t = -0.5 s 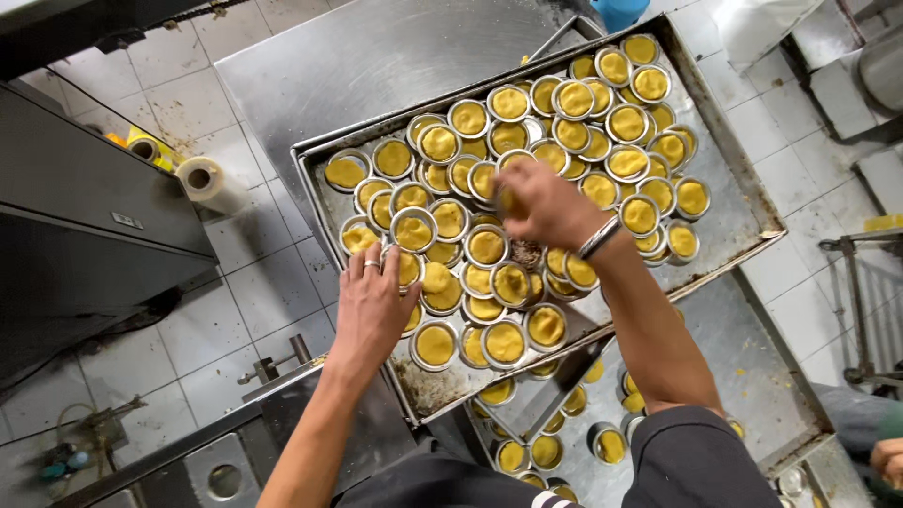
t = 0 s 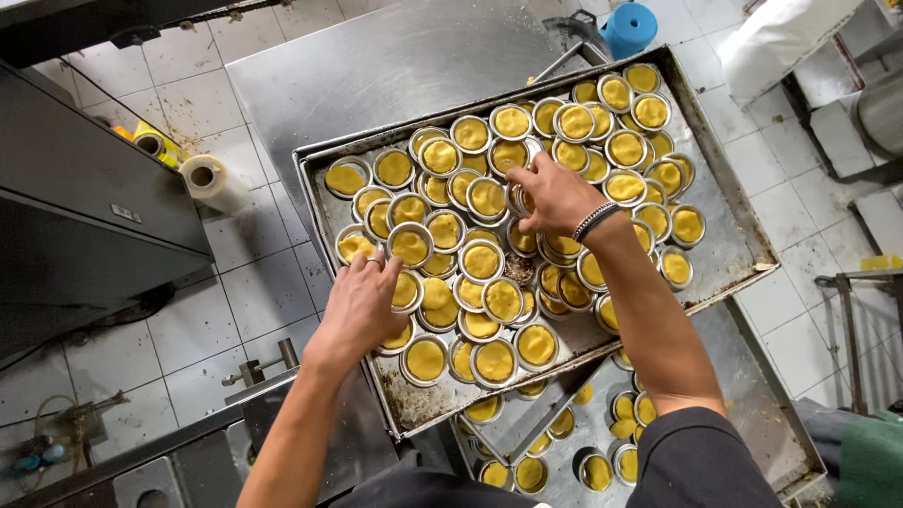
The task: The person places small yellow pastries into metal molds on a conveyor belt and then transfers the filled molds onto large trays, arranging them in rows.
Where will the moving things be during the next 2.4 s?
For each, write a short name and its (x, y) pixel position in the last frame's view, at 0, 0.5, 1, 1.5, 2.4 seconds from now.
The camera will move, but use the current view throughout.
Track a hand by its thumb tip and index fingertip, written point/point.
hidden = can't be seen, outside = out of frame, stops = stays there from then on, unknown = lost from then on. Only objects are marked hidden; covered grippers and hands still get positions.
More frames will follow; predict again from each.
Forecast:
stack of metal molds with yellow pastry: (521, 199) (483, 195) (487, 188) (478, 189) (470, 137)
stack of metal molds with yellow pastry: (402, 291) (385, 278) (415, 246) (411, 218) (359, 216)
left hand: (403, 321)/(396, 266) (393, 322)/(373, 270) (428, 279)/(399, 220) (423, 244)/(406, 198) (363, 255)/(365, 197)
right hand: (524, 227)/(509, 176) (486, 225)/(469, 177) (480, 222)/(474, 178) (469, 220)/(460, 163) (464, 181)/(453, 136)

